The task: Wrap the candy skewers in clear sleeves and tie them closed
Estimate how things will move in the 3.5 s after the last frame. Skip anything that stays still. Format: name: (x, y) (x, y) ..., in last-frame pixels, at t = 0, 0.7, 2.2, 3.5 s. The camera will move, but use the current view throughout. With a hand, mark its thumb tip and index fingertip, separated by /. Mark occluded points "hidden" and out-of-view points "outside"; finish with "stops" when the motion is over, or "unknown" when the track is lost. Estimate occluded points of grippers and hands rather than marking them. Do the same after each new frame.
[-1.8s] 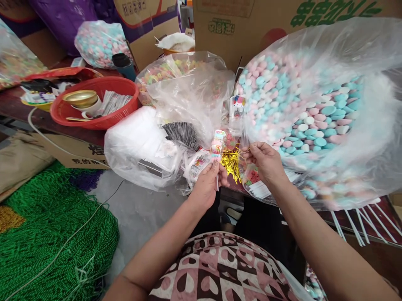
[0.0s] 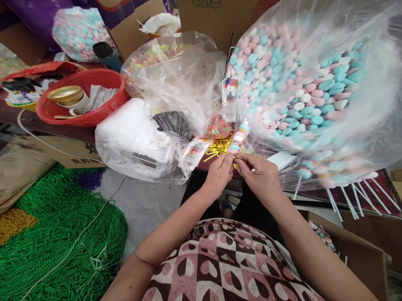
wrapped candy skewer: (237, 140) (274, 158) (248, 154) (295, 189)
gold twist tie: (237, 158) (252, 175) (247, 169) (300, 212)
right hand: (239, 159)/(234, 160) (252, 173)/(245, 174) (258, 162)/(252, 166) (310, 212)/(300, 212)

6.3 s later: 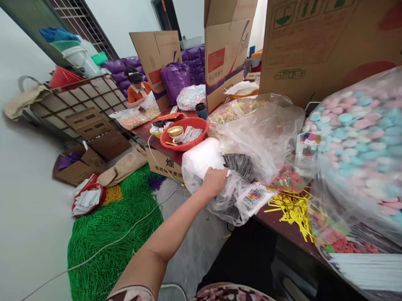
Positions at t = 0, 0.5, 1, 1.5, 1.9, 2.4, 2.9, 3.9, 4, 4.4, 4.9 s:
white tissue wipe: (225, 173) (222, 174) (224, 169) (233, 180) (226, 178) (227, 173) (226, 169) (238, 175) (239, 175) (230, 177) (228, 175)
left hand: (229, 175)/(224, 176) (220, 179)/(222, 177) (224, 168)/(223, 174) (228, 168)/(243, 173) (228, 170)/(237, 178) (229, 172)/(233, 170) (225, 168)/(225, 178) (234, 171)/(236, 170) (235, 172)/(240, 177) (229, 171)/(229, 179) (230, 171)/(229, 179)

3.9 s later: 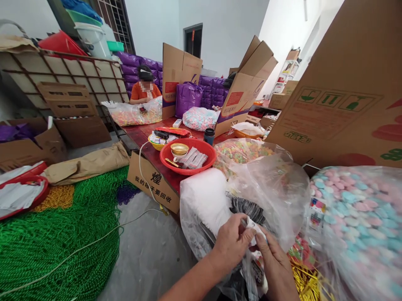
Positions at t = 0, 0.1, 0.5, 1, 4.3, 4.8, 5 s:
white tissue wipe: (254, 231) (257, 233) (247, 233) (243, 228) (226, 229) (229, 228) (231, 226)
left hand: (252, 226)/(250, 222) (254, 228)/(255, 234) (251, 227)/(246, 236) (248, 225)/(242, 233) unknown
right hand: (255, 232)/(249, 224) (259, 231)/(251, 226) (249, 231)/(249, 214) (249, 231)/(244, 225) (231, 233)/(223, 222) (233, 233)/(227, 221) (237, 231)/(230, 220)

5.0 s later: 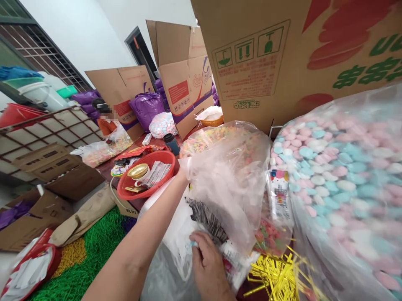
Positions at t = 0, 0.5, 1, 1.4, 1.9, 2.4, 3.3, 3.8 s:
clear printed sleeve: hidden hidden hidden hidden hidden (241, 261) outside outside
right hand: (199, 247)/(189, 237) (202, 245)/(191, 238) (215, 277)/(203, 248) outside unknown

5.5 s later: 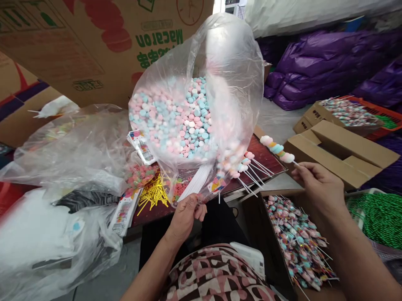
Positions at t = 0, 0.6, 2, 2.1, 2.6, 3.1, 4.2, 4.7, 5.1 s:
clear printed sleeve: (210, 191) (208, 197) (211, 206) (212, 207) (218, 209) (212, 214) (177, 188) stops
pastel candy skewer: hidden (252, 193) (244, 201) (244, 204) (235, 208) (223, 214) (186, 196) (180, 193) (180, 191)
left hand: (195, 194)/(197, 212) (188, 200)/(194, 212) (194, 204)/(198, 208) (195, 205)/(199, 209) (197, 206)/(202, 209) (200, 210)/(205, 211) (169, 189)/(175, 163) (183, 191)/(188, 181) (182, 192)/(190, 180)

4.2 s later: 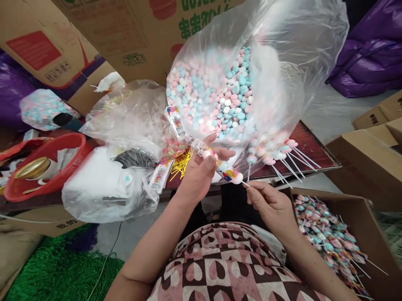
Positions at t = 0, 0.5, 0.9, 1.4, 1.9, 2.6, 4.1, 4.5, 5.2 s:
clear printed sleeve: (212, 158) (210, 160) (211, 159) (203, 158) (187, 163) (200, 173) (144, 166) (146, 167) (166, 159)
pastel candy skewer: (221, 166) (214, 163) (214, 162) (205, 160) (190, 166) (201, 176) (145, 168) (147, 169) (167, 161)
gold twist tie: hidden hidden hidden hidden hidden hidden (185, 162) (182, 164) (170, 173)
left hand: (213, 151)/(215, 133) (221, 159)/(223, 153) (220, 160)/(225, 154) (223, 174)/(223, 189) (186, 170)/(201, 160) (198, 191)/(209, 201) (150, 174)/(159, 180) (150, 175)/(159, 180) (171, 171)/(174, 177)
right hand: (249, 189)/(243, 188) (236, 187)/(230, 189) (231, 185)/(226, 186) (226, 184)/(224, 166) (214, 188)/(210, 179) (217, 175)/(214, 165) (186, 166)/(186, 164) (184, 163)/(186, 166) (170, 171)/(174, 170)

